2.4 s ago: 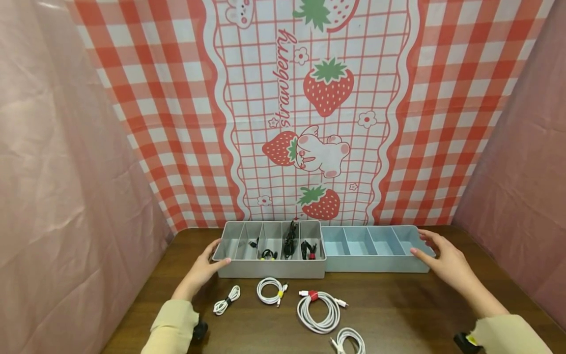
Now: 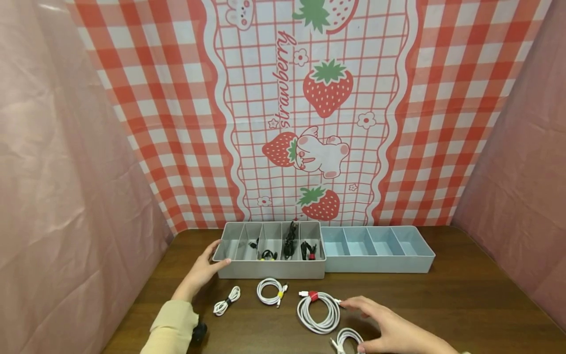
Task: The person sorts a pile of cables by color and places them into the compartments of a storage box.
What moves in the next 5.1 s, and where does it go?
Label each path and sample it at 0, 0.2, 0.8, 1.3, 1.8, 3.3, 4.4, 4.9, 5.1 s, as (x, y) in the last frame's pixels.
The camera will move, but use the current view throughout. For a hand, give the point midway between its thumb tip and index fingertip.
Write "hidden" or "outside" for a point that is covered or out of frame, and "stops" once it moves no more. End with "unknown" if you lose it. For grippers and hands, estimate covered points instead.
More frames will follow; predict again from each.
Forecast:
coiled white cable with white tie: (348, 343) (348, 343) (348, 343) (350, 343) (349, 343) (354, 315) (355, 273) (352, 259) (351, 254)
right hand: (353, 322) (352, 327) (351, 336) (351, 341) (350, 342) (356, 314) (356, 271) (353, 257) (353, 253)

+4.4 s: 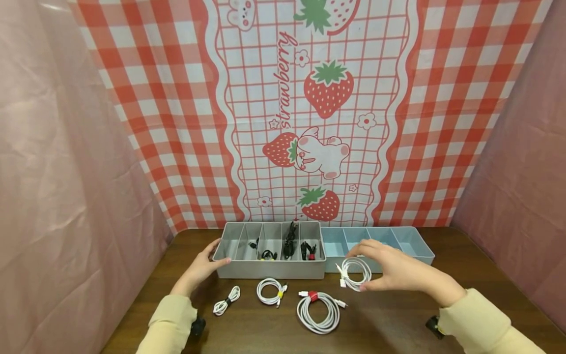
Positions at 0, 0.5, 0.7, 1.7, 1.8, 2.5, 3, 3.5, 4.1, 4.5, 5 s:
coiled white cable with white tie: (355, 273) (352, 259) (351, 255) (346, 234) (345, 233) (348, 230) (347, 232) (345, 237) (342, 240) (333, 254) (333, 254)
right hand: (356, 272) (353, 257) (353, 253) (349, 233) (348, 232) (351, 230) (350, 231) (347, 236) stops

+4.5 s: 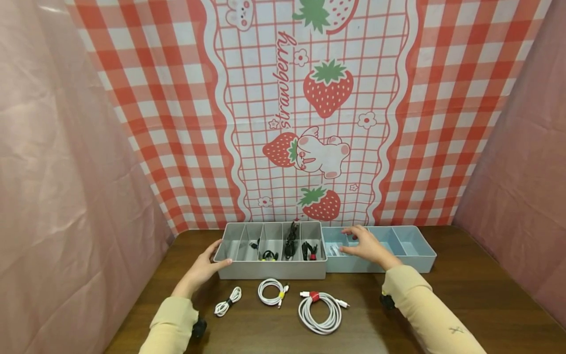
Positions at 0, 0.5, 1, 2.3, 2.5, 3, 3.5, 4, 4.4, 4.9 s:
right hand: (345, 240) (346, 239) (349, 234) (353, 230) (352, 231) (349, 237) (342, 243) (335, 254) (330, 264) (325, 275)

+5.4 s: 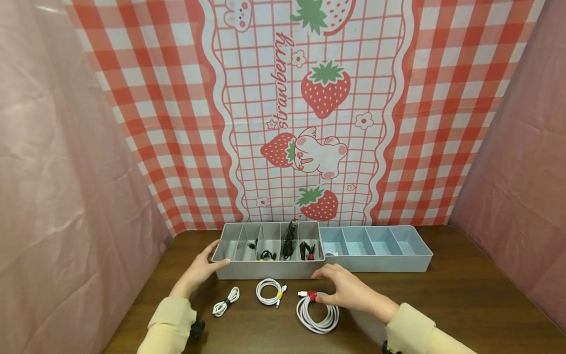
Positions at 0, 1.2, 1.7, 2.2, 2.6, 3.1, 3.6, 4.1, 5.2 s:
coiled white cable with red tie: (317, 312) (318, 312) (317, 312) (319, 312) (321, 312) (322, 310) (323, 301) (328, 292) (339, 271)
right hand: (319, 287) (315, 298) (316, 296) (319, 294) (321, 294) (325, 293) (328, 286) (333, 277) (347, 258)

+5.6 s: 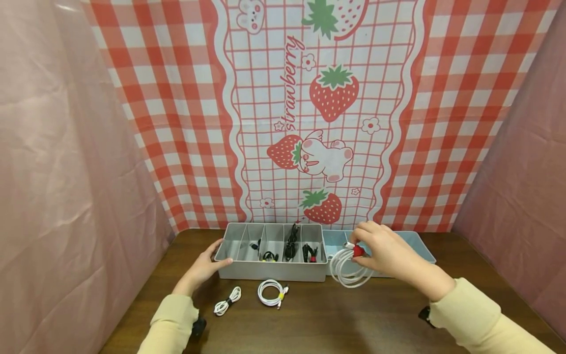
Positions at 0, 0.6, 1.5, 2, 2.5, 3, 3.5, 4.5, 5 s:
coiled white cable with red tie: (351, 266) (357, 251) (361, 234) (362, 231) (360, 231) (358, 235) (361, 236) (367, 245) (367, 246)
right hand: (358, 254) (365, 241) (370, 226) (372, 223) (369, 223) (367, 228) (370, 228) (369, 237) (369, 238)

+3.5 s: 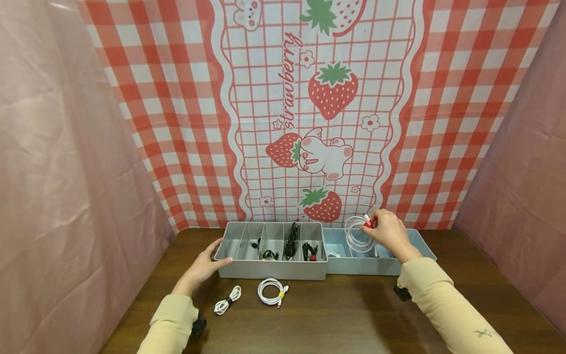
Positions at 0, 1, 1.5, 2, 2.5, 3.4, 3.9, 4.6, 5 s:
coiled white cable with red tie: (361, 234) (367, 243) stops
right hand: (370, 227) (369, 236) (369, 236) (372, 234) (373, 229) (373, 224) (366, 223) (355, 220) (346, 227)

